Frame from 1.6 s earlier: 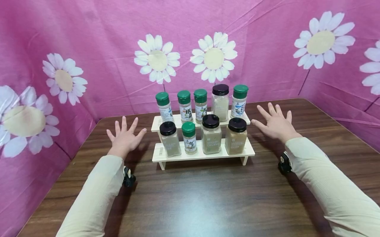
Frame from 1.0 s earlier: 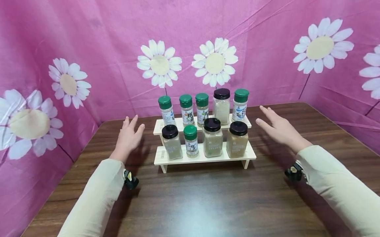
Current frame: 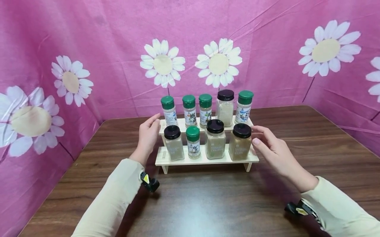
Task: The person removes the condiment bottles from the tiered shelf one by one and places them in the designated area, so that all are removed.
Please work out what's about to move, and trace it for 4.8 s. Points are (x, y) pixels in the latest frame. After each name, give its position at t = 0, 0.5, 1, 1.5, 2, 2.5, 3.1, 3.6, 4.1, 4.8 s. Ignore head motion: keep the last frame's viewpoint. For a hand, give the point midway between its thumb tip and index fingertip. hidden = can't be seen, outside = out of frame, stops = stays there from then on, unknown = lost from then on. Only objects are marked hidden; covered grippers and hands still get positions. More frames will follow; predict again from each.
black-lidded jar of brown spice: (240, 142) (240, 142) (240, 142) (240, 142) (241, 142) (248, 137) (269, 123) (281, 111) (278, 108) (270, 113)
right hand: (258, 135) (252, 138) (247, 139) (247, 141) (248, 141) (255, 135) (278, 120) (290, 107) (287, 105) (279, 110)

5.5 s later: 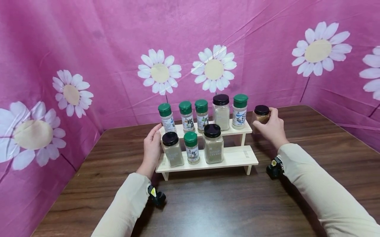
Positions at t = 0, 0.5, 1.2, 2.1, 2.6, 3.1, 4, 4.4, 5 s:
right hand: (268, 116) (269, 118) (267, 119) (272, 104) (272, 103) (259, 120) (225, 144) (219, 146) (217, 146)

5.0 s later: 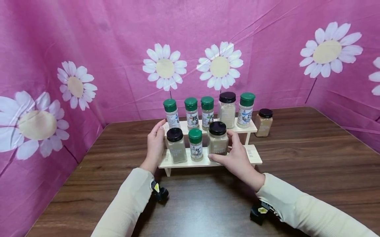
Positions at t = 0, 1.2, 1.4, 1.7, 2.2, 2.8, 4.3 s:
large black-lidded jar of beige spice: (218, 140) (226, 137) (227, 135) (232, 133) (242, 130) (261, 126) (292, 120)
right hand: (221, 144) (229, 138) (231, 136) (236, 134) (245, 131) (265, 129) (296, 120)

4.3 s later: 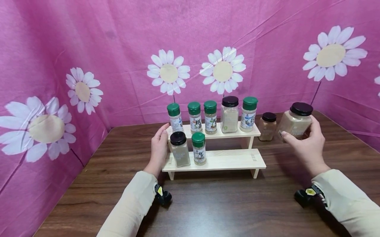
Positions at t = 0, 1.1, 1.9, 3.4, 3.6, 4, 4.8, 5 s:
large black-lidded jar of beige spice: (295, 123) (293, 125) (287, 125) stops
right hand: (300, 123) (301, 124) (295, 125) (297, 117) (299, 112) (302, 104) (227, 140) (215, 143)

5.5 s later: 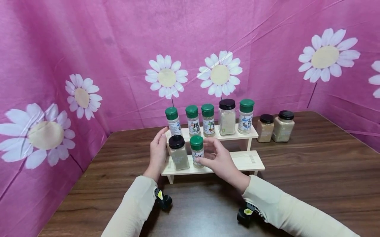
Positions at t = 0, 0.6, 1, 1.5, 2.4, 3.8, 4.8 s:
small green-capped spice shaker: (197, 151) (197, 151) (197, 151) (198, 150) (209, 145) (241, 137) (279, 130)
right hand: (203, 151) (200, 154) (200, 154) (200, 153) (210, 147) (245, 139) (282, 133)

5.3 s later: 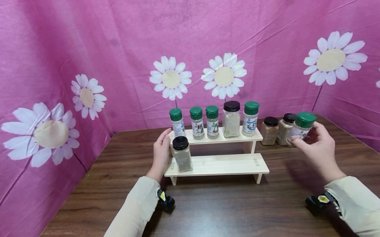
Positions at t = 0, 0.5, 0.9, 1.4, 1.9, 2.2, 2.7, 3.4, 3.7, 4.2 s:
small green-capped spice shaker: (302, 129) (309, 127) (313, 126) (312, 127) (308, 128) (306, 129) stops
right hand: (304, 131) (312, 129) (318, 128) (317, 129) (312, 129) (310, 128) (310, 128) (320, 115) (313, 112) (283, 123)

